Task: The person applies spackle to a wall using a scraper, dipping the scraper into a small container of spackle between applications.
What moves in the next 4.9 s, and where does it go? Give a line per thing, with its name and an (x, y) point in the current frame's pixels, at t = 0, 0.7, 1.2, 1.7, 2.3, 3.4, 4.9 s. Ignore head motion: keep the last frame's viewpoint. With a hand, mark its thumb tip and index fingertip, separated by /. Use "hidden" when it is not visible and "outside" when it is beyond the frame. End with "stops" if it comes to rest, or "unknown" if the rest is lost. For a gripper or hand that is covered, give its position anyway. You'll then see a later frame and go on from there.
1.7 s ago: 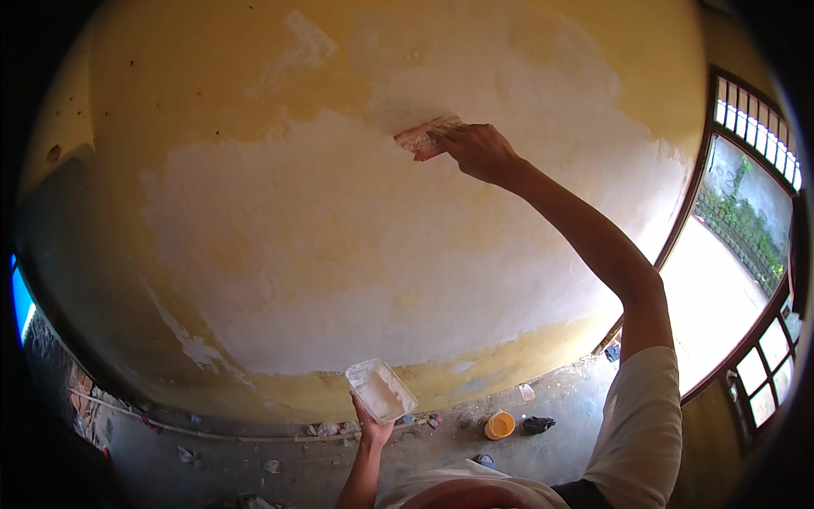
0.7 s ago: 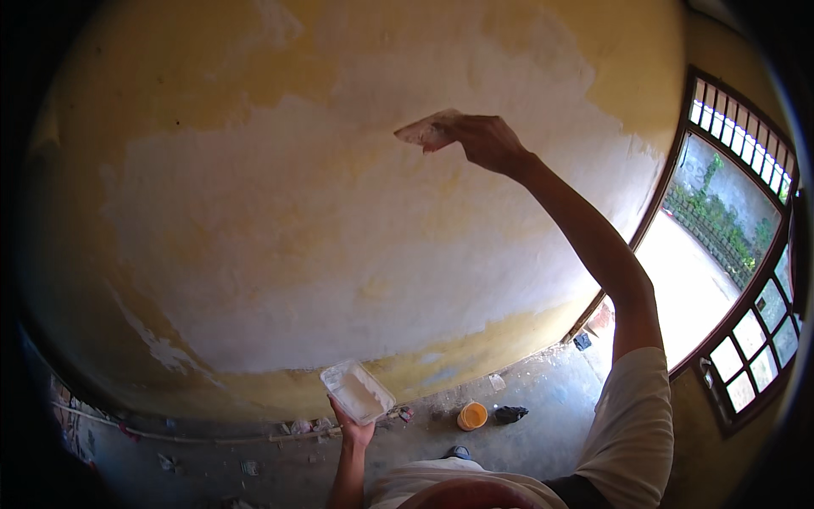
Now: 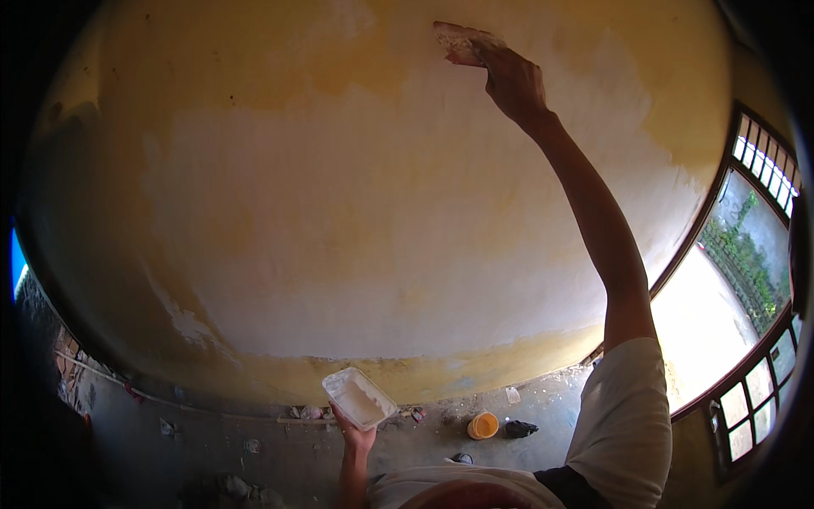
reddish flat scraper: (464, 43) (457, 385) (472, 392) (467, 405) (486, 405) (435, 225) hidden
small plastic spackle container: (359, 398) (406, 399) (448, 404) (455, 406) (458, 428) (396, 303) (356, 400)
left hand: (332, 402)/(350, 384) (380, 396)/(404, 381) (429, 398)/(451, 388) (434, 405)/(452, 395) (436, 422)/(456, 414) (346, 298)/(391, 282) (325, 393)/(351, 380)
right hand: (496, 65)/(478, 42) (468, 378)/(460, 381) (483, 388)/(491, 391) (476, 399)/(481, 403) (496, 397)/(488, 401) (466, 240)/(458, 222) outside

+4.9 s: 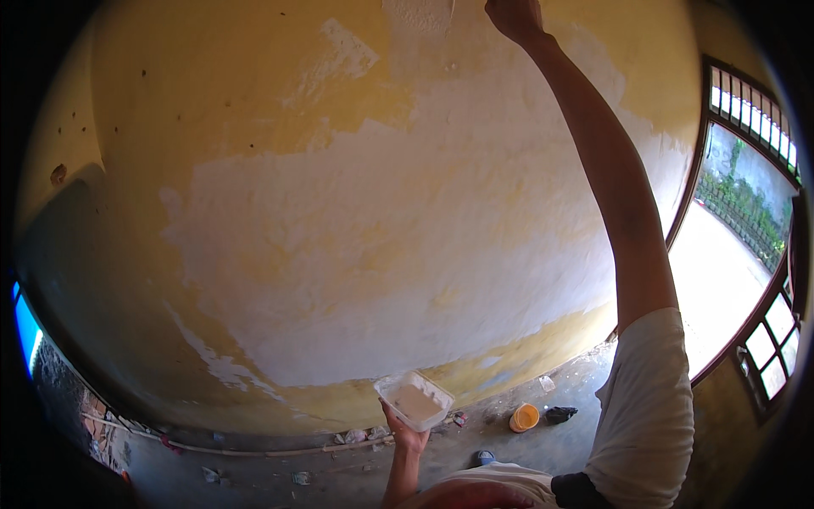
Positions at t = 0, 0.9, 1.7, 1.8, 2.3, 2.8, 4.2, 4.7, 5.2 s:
reddish flat scraper: hidden (391, 5) (394, 198) (379, 155) (352, 82) hidden (365, 114) outside (384, 195)
small plastic spackle container: (413, 401) (404, 409) (390, 409) (385, 413) (376, 420) (377, 416) (390, 410) stops
left hand: (383, 400)/(404, 383) (373, 409)/(396, 392) (357, 406)/(382, 392) (353, 409)/(378, 394) (346, 417)/(370, 403) (346, 415)/(368, 399) (355, 410)/(380, 395) stops
right hand: outside (434, 21)/(411, 10) (426, 198)/(400, 186) (417, 160)/(385, 149) (375, 111)/(357, 92) (395, 17)/(361, 4) (395, 134)/(369, 118) (406, 4)/outside (417, 195)/(391, 185)

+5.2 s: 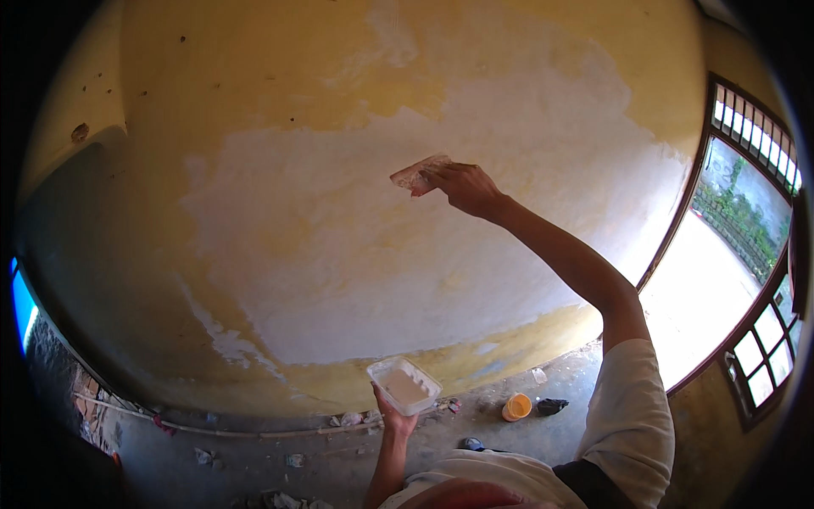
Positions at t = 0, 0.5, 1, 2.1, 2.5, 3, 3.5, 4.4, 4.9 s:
reddish flat scraper: (418, 174) outside (404, 189) (420, 171) (426, 165) (438, 359) (459, 391) (480, 368) (478, 367)
small plastic spackle container: (403, 384) (396, 393) (396, 391) (397, 401) (415, 390) (408, 392) (451, 392) (463, 393) (461, 392)
left hand: (372, 384)/(397, 370) (365, 393)/(387, 375) (364, 389)/(388, 375) (367, 398)/(390, 383) (381, 387)/(404, 373) (374, 391)/(400, 374) (423, 391)/(447, 378) (431, 390)/(451, 374) (431, 388)/(452, 373)
right hand: (450, 178)/(426, 166) (430, 8)/outside (432, 189)/(410, 172) outside (448, 185)/(430, 163) (453, 347)/(449, 351) (469, 385)/(472, 383) (492, 364)/(500, 366) (488, 364)/(494, 364)

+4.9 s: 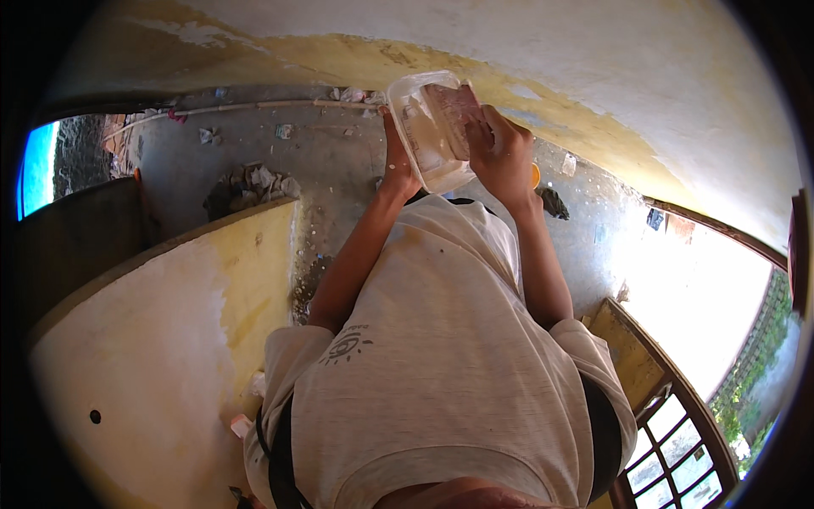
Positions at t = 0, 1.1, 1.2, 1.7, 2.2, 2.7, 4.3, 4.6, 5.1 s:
reddish flat scraper: (453, 117) (461, 126) (460, 121) (442, 86) hidden hidden hidden hidden hidden
small plastic spackle container: (427, 132) (408, 136) (406, 134) (374, 112) (337, 67) (332, 74) (337, 71) (339, 68) (324, 71)
left hand: (383, 108)/(435, 99) (363, 114)/(415, 95) (366, 115)/(416, 98) (326, 98)/(376, 82) (295, 59)/(337, 38) (293, 64)/(333, 43) (300, 59)/(339, 43) (296, 58)/(339, 42) (284, 61)/(323, 38)
right hand: (472, 123)/(481, 129) (478, 123)/(469, 127) (482, 121)/(472, 119) (462, 96)/(457, 73) unknown

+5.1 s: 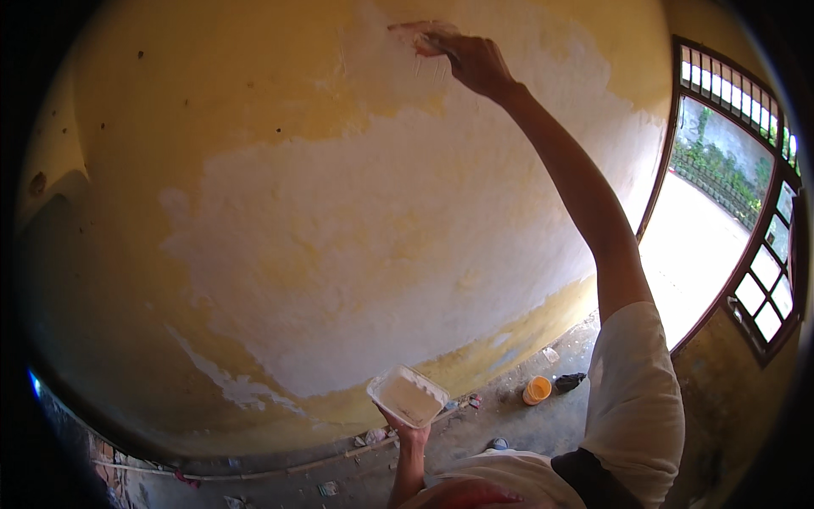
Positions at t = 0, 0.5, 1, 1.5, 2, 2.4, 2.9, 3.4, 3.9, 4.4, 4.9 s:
reddish flat scraper: (424, 36) (467, 72) (427, 203) (432, 216) (437, 228) (445, 376) (419, 408) (417, 418) (453, 396) (495, 355) (497, 341)
small plastic spackle container: (407, 397) (422, 407) (412, 396) (409, 396) (421, 392) (414, 399) (413, 413) (419, 422) (452, 396) (466, 379) (473, 370)
left hand: (376, 400)/(391, 378) (388, 412)/(407, 388) (377, 394)/(401, 375) (379, 400)/(393, 379) (383, 397)/(405, 375) (377, 396)/(407, 382) (379, 410)/(409, 399) (393, 419)/(416, 409) (421, 387)/(454, 380) (447, 375)/(466, 360) (448, 376)/(468, 359)
right hand: (454, 56)/(429, 39) (500, 114)/(477, 79) (463, 203)/(437, 189) outside (463, 245)/(442, 227) (454, 369)/(455, 372) (425, 406)/(430, 404) (424, 414)/(429, 414) (460, 393)/(461, 393) (501, 349)/(504, 358) (511, 336)/(502, 337)

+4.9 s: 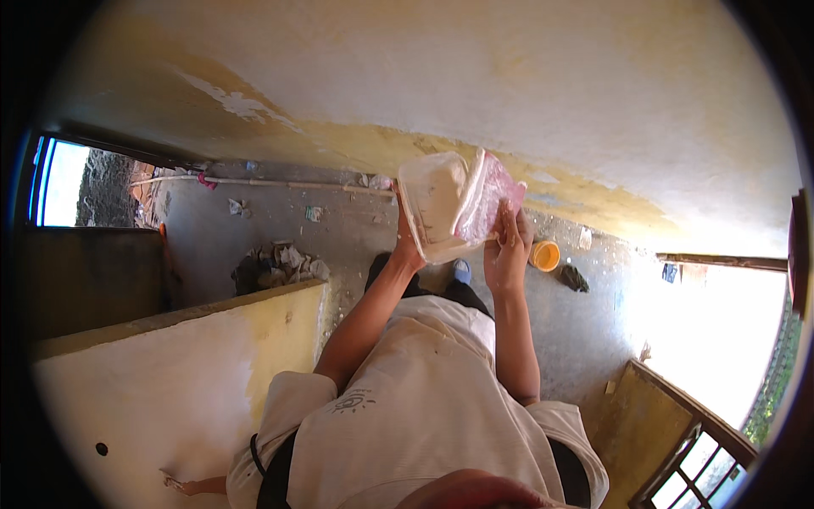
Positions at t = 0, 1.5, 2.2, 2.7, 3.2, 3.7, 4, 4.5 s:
reddish flat scraper: (487, 197) hidden hidden hidden hidden outside hidden outside
small plastic spackle container: (439, 206) (300, 180) (312, 186) (313, 188) (317, 188) (316, 184) (321, 184) (326, 187)
left hand: (399, 192)/(447, 186) (273, 177)/(304, 162) (283, 183)/(314, 168) (284, 181)/(316, 167) (286, 180)/(320, 166) (290, 176)/(320, 163) (294, 173)/(325, 162) (299, 174)/(332, 167)

